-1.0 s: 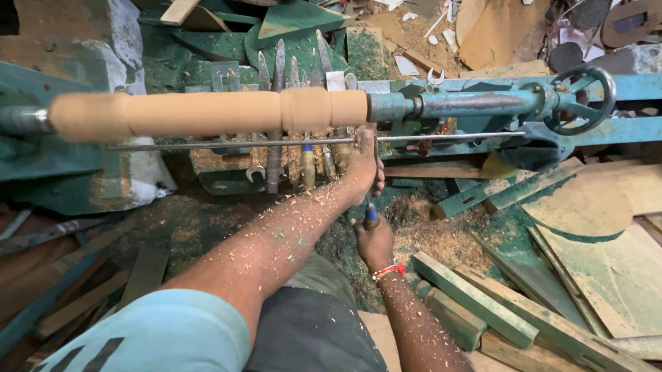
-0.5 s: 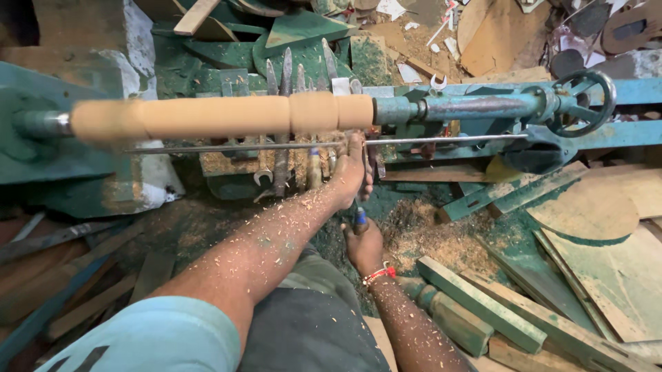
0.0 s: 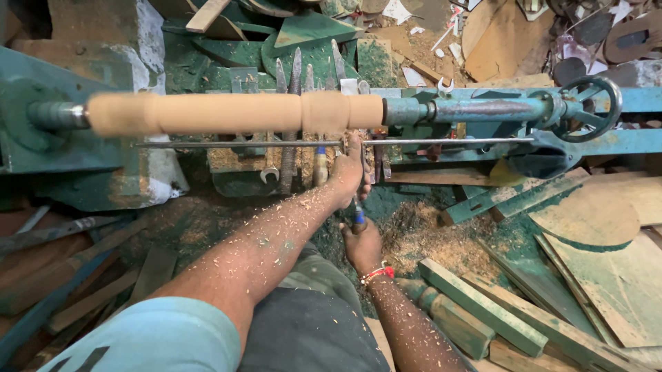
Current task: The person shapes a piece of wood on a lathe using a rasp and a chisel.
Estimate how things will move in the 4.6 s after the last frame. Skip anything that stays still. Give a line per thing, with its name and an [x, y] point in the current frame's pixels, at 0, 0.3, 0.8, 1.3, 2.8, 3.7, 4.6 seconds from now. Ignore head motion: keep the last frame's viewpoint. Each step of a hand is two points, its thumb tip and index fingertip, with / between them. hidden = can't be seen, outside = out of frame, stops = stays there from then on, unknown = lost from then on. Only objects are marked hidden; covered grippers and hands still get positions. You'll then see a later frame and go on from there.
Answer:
chisel with blue-collared wooden handle: [357, 204] [357, 204] [361, 202] [389, 219] [364, 209] [379, 200] [368, 202]
left hand: [353, 135]/[365, 171] [352, 135]/[365, 171] [356, 134]/[367, 170] [358, 179]/[367, 199] [361, 146]/[375, 180] [380, 133]/[389, 169] [364, 130]/[376, 169]
right hand: [342, 226]/[352, 224] [341, 226]/[351, 224] [344, 224]/[354, 221] [395, 240]/[400, 241] [349, 229]/[358, 232] [361, 220]/[370, 222] [352, 220]/[360, 218]

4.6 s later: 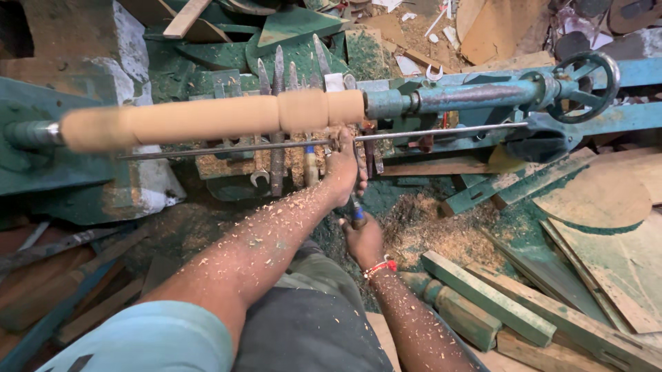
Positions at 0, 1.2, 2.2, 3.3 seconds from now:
chisel with blue-collared wooden handle: [355, 202] [376, 212] [368, 197] [369, 195]
left hand: [343, 129]/[359, 167] [350, 156]/[376, 176] [360, 125]/[372, 157] [363, 123]/[375, 155]
right hand: [341, 221]/[349, 217] [373, 237]/[381, 236] [352, 219]/[364, 223] [353, 218]/[366, 222]

